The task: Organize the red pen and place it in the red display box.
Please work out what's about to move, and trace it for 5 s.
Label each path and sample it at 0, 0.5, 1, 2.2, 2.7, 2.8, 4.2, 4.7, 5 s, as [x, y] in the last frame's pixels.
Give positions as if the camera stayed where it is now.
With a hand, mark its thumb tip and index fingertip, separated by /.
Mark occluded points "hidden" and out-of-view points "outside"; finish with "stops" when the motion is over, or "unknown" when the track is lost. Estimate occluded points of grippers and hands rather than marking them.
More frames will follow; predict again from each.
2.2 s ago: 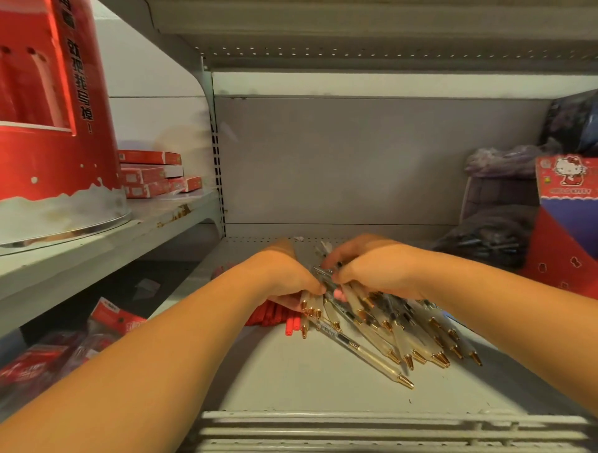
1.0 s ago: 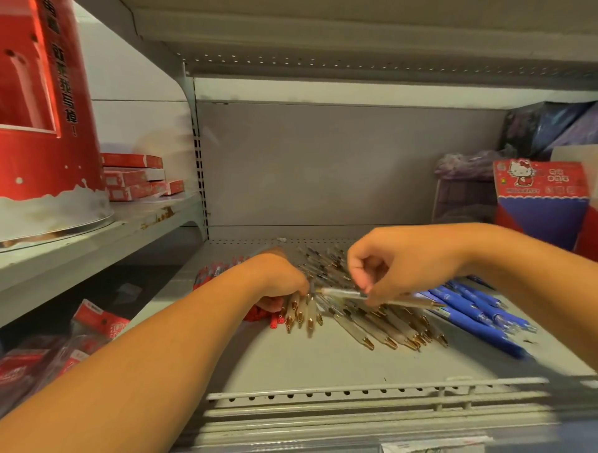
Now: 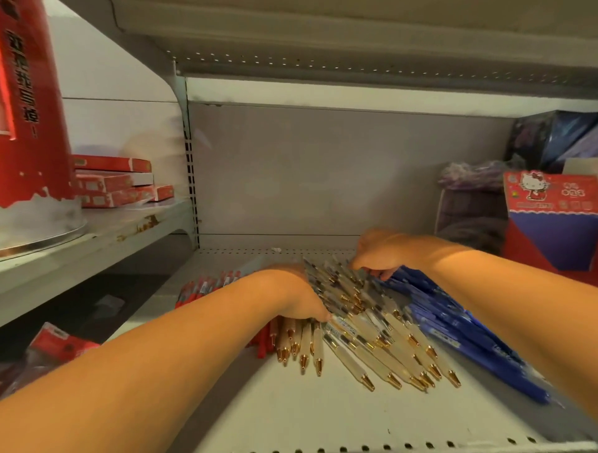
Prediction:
bunch of clear gold-tipped pens: [341, 332] [332, 332] [327, 332] [336, 327] [337, 330] [338, 331] [334, 331] [334, 333] [339, 337]
left hand: [332, 310]/[304, 298] [340, 300]/[307, 267] [331, 307]/[310, 288] [336, 288]/[307, 298] [337, 287]/[303, 304] [336, 298]/[304, 306] [306, 290]/[301, 278] [332, 296]/[310, 287] [340, 309]/[295, 259]
right hand: [347, 266]/[360, 268] [297, 276]/[316, 263] [300, 276]/[309, 274] [305, 279]/[311, 278] [321, 264]/[320, 265] [324, 272]/[320, 271] [312, 290]/[313, 285] [329, 263]/[332, 267] [314, 276]/[323, 274]

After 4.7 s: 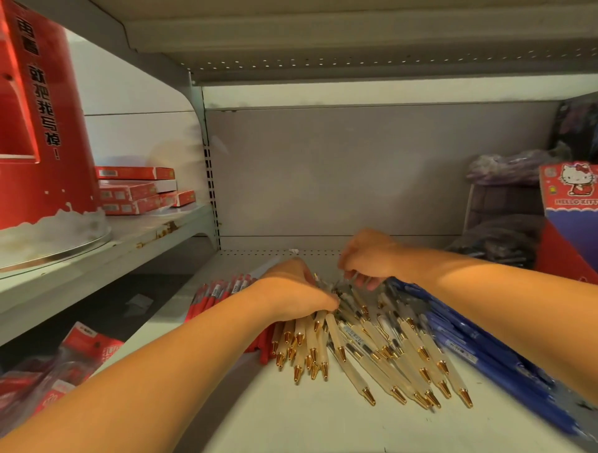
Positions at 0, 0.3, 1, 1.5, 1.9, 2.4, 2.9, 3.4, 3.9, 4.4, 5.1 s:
left hand: [339, 303]/[318, 292] [348, 315]/[305, 263] [331, 307]/[307, 292] [335, 304]/[307, 292] [333, 305]/[306, 295] [326, 300]/[308, 292] [345, 289]/[317, 303] [362, 325]/[315, 276] [347, 319]/[313, 273] [345, 314]/[313, 274] [348, 306]/[324, 297]
right hand: [341, 266]/[343, 271] [327, 279]/[337, 277] [317, 281]/[327, 287] [311, 279]/[316, 281] [346, 245]/[343, 243] [336, 292]/[328, 292] [345, 308]/[350, 315] [363, 316]/[354, 290] [358, 377]/[358, 320] [354, 321]/[370, 320] [351, 300]/[358, 306]

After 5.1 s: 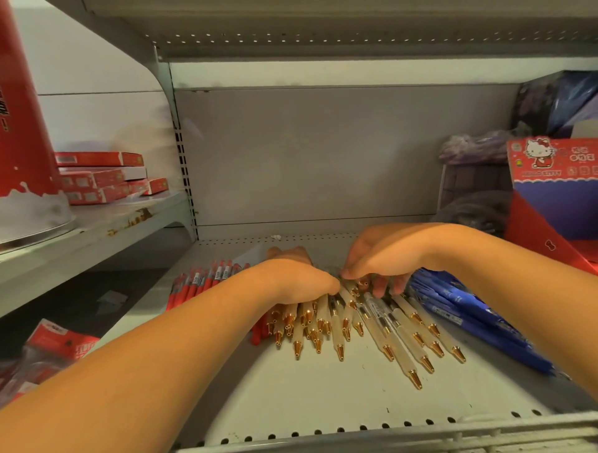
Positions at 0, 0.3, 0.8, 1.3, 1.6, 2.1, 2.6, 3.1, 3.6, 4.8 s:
left hand: [339, 282]/[313, 277] [339, 281]/[314, 285] [341, 260]/[325, 260] [340, 279]/[345, 293] [343, 278]/[339, 266] [344, 282]/[323, 261] [345, 285]/[325, 261] [328, 257]/[321, 248] [355, 302]/[339, 273] [348, 294]/[329, 275]
right hand: [341, 276]/[348, 282] [348, 282]/[351, 285] [347, 291]/[341, 267] [350, 279]/[356, 283] [349, 265]/[354, 272] [325, 257]/[328, 261] [335, 260]/[340, 264] [316, 266]/[317, 262] [318, 242]/[309, 244] [295, 238]/[290, 246]

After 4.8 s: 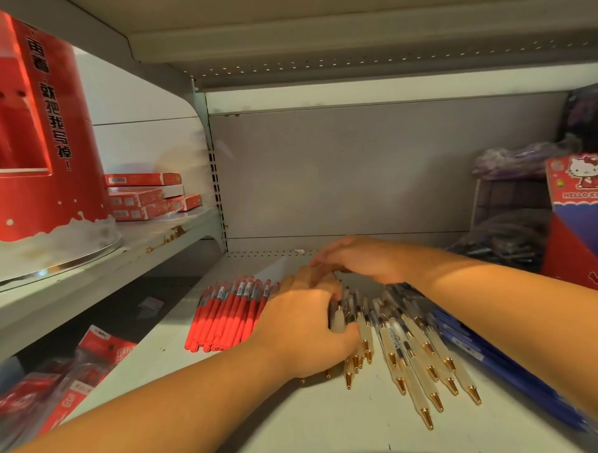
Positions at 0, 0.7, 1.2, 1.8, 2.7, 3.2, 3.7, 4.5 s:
bunch of clear gold-tipped pens: [355, 332] [364, 339] [371, 343] [367, 338] [363, 340] [363, 344] [361, 345] [356, 340]
left hand: [360, 321]/[343, 299] [358, 303]/[353, 299] [388, 300]/[372, 288] [388, 299]/[370, 305] [385, 288]/[377, 301] [397, 302]/[376, 295] [396, 302]/[378, 286] [360, 265]/[362, 274]
right hand: [312, 259]/[308, 265] [354, 298]/[362, 305] [440, 425]/[403, 330] [398, 377]/[398, 325] [384, 312]/[381, 315] [374, 278]/[384, 278] [370, 281]/[371, 284] [372, 291]/[358, 287]

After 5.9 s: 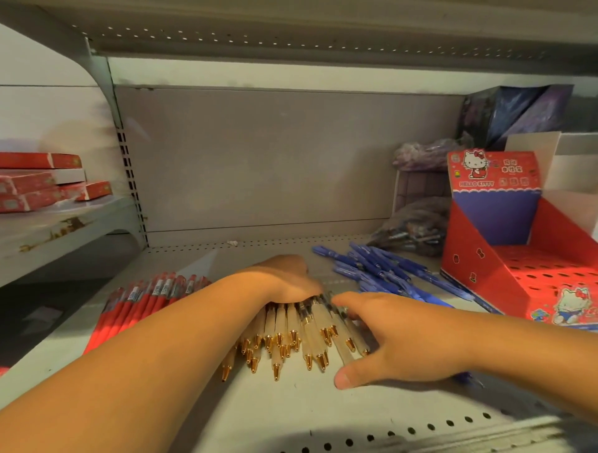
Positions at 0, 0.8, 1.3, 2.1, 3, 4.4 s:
bunch of clear gold-tipped pens: [292, 329] [281, 327] [283, 325] [281, 331] stops
bunch of blue pens: [392, 278] [392, 278] [392, 278] [407, 308] [406, 308] [392, 286]
left hand: [324, 283]/[308, 290] [306, 276]/[299, 267] [314, 267]/[293, 276] [337, 297]/[322, 308] [345, 307]/[334, 313] [342, 307]/[330, 313]
right hand: [333, 392]/[323, 312] [316, 360]/[300, 300] [327, 339]/[312, 311] [365, 270]/[373, 267] [355, 277]/[363, 272] [336, 245]/[346, 248]

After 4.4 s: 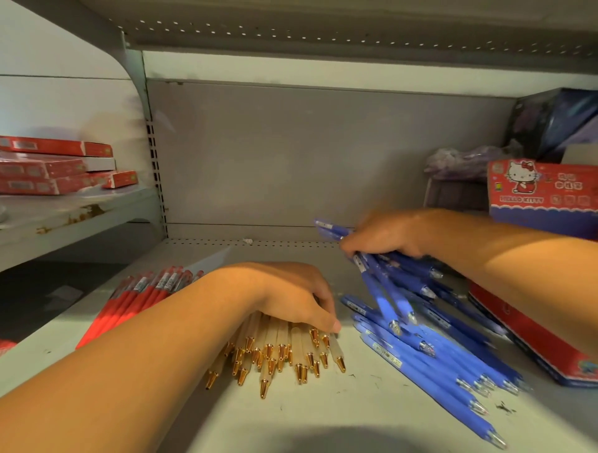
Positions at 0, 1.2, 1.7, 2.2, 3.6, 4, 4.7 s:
bunch of blue pens: [406, 308] [409, 347] [387, 338] [377, 340] [363, 345] [357, 342] [350, 337]
left hand: [346, 325]/[334, 328] [339, 324]/[350, 314] [348, 324]/[340, 294] [348, 278]/[330, 289] [343, 294]/[330, 301] [359, 279]/[342, 268] [357, 287]/[339, 289]
right hand: [350, 254]/[359, 259] [381, 307]/[363, 313] [324, 281]/[343, 296] [365, 298]/[343, 304] [358, 312]/[367, 319] [359, 320]/[374, 331] [352, 388]/[356, 339]

